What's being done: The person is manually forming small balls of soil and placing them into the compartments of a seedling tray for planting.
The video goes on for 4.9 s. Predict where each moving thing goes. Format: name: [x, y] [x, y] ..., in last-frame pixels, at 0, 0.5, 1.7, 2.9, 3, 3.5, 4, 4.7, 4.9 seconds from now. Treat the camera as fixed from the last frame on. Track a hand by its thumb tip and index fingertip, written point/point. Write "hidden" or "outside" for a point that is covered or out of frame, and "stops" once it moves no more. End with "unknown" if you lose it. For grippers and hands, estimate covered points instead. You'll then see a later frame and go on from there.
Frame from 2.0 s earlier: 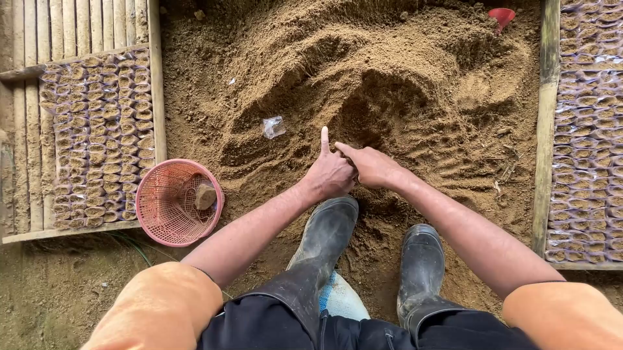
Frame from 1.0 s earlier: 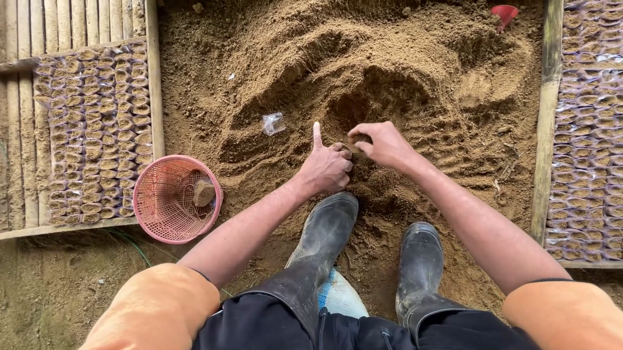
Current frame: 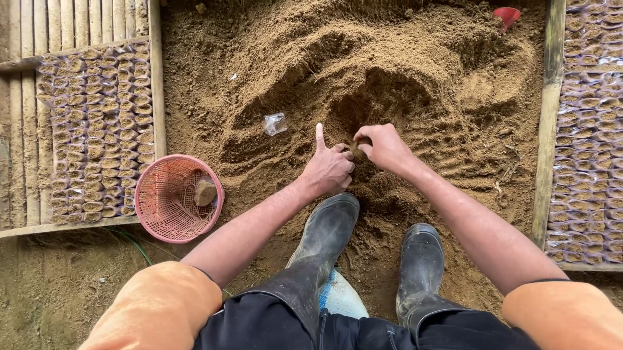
right hand: [361, 151]/[354, 146] [351, 145]/[349, 136] [363, 137]/[350, 137] [351, 139]/[345, 133] [351, 139]/[344, 135] [365, 143]/[361, 136] [367, 158]/[363, 153] [361, 142]/[351, 142] [358, 148]/[348, 154]

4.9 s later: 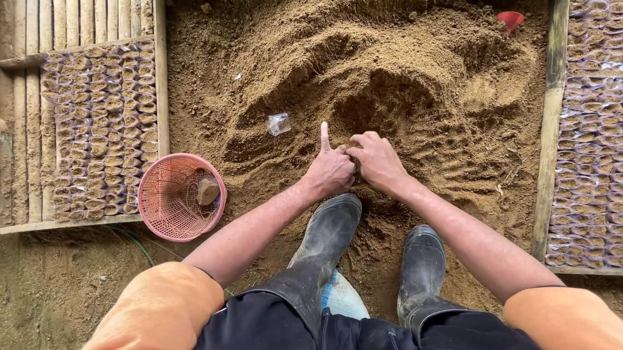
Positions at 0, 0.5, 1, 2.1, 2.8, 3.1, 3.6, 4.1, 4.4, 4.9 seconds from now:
small soil-filled plastic seedling bag: [351, 156] [351, 154] [350, 153] [351, 154] [350, 153] [351, 154] [351, 150] [340, 147] [352, 144] [357, 147]
left hand: [350, 173]/[346, 168] [349, 176]/[349, 167] [345, 169]/[347, 169] [347, 171]/[348, 167] [344, 170]/[344, 167] [349, 171]/[347, 166] [347, 144]/[354, 146] [324, 126]/[352, 142] [341, 124]/[360, 141] [351, 126]/[369, 139]
right hand: [362, 149]/[351, 155] [367, 163]/[358, 148] [360, 148]/[348, 145] [368, 156]/[362, 152] [367, 143]/[355, 145] [367, 148]/[354, 152] [362, 153]/[357, 155] [354, 147]/[344, 144] [376, 157]/[363, 148] [366, 173]/[356, 143]

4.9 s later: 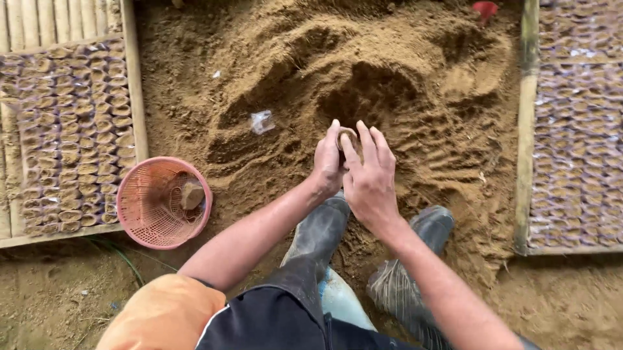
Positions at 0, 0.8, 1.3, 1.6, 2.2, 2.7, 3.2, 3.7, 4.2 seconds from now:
small soil-filled plastic seedling bag: [345, 142] [339, 146] [330, 146] [328, 144] [326, 139] [313, 136] [315, 133] [320, 137] [325, 138]
left hand: [337, 120]/[356, 133] [331, 125]/[351, 142] [322, 125]/[341, 138] [322, 124]/[341, 138] [320, 121]/[338, 134] [305, 118]/[322, 131] [307, 120]/[320, 126] [311, 121]/[327, 130] [314, 123]/[334, 134]
right hand: [355, 167]/[344, 138] [352, 165]/[340, 146] [347, 165]/[331, 146] [346, 161]/[329, 138] [342, 151]/[326, 134] [353, 147]/[351, 123] [342, 146]/[341, 131] [333, 158]/[321, 130] [339, 150]/[323, 134]

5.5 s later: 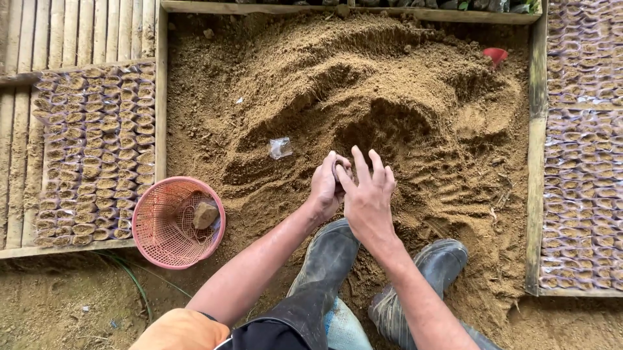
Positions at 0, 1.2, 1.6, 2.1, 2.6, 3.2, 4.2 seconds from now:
left hand: [332, 153]/[349, 166] [321, 151]/[334, 158] [334, 152]/[344, 162] [338, 153]/[346, 164] [333, 155]/[345, 163] [335, 156]/[349, 166] [333, 149]/[344, 156]
right hand: [359, 188]/[341, 173] [383, 174]/[381, 158] [354, 185]/[372, 146] [347, 157]/[352, 146] [400, 161]/[402, 144] [360, 190]/[343, 167] [350, 177]/[338, 162]

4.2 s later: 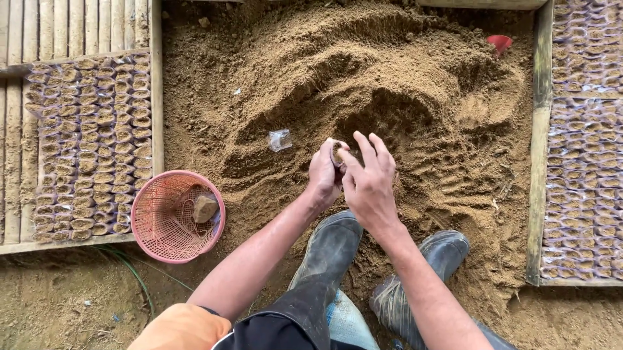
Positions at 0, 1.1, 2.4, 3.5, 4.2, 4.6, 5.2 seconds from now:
right hand: [353, 169]/[340, 154] [354, 180]/[336, 159] [390, 167]/[386, 150] [351, 178]/[337, 152] [357, 180]/[341, 156] [359, 181]/[338, 149] [352, 179]/[336, 154]

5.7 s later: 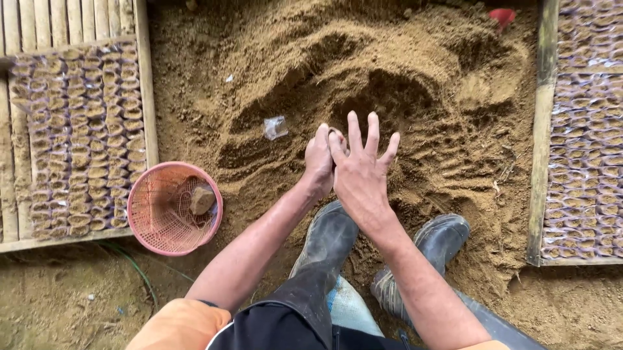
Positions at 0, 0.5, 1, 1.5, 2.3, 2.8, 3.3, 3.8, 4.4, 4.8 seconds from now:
small soil-filled plastic seedling bag: [334, 140] [337, 141] [331, 136] [319, 134] [332, 143] [338, 144] [337, 148] [339, 149] [342, 146] [343, 145]
left hand: [322, 124]/[337, 141] [326, 125]/[341, 139] [319, 121]/[336, 134] [314, 119]/[327, 128] [327, 128]/[340, 136] [330, 125]/[350, 135] [326, 130]/[345, 141] [329, 130]/[348, 142] [336, 126]/[351, 136] [335, 127]/[349, 136]
right hand: [351, 159]/[333, 138] [356, 161]/[335, 140] [347, 161]/[327, 131] [350, 163]/[341, 152] [376, 154]/[388, 132] [358, 168]/[344, 132] [350, 169]/[337, 145] [355, 172]/[340, 149] [362, 162]/[343, 142] [363, 174]/[345, 139]

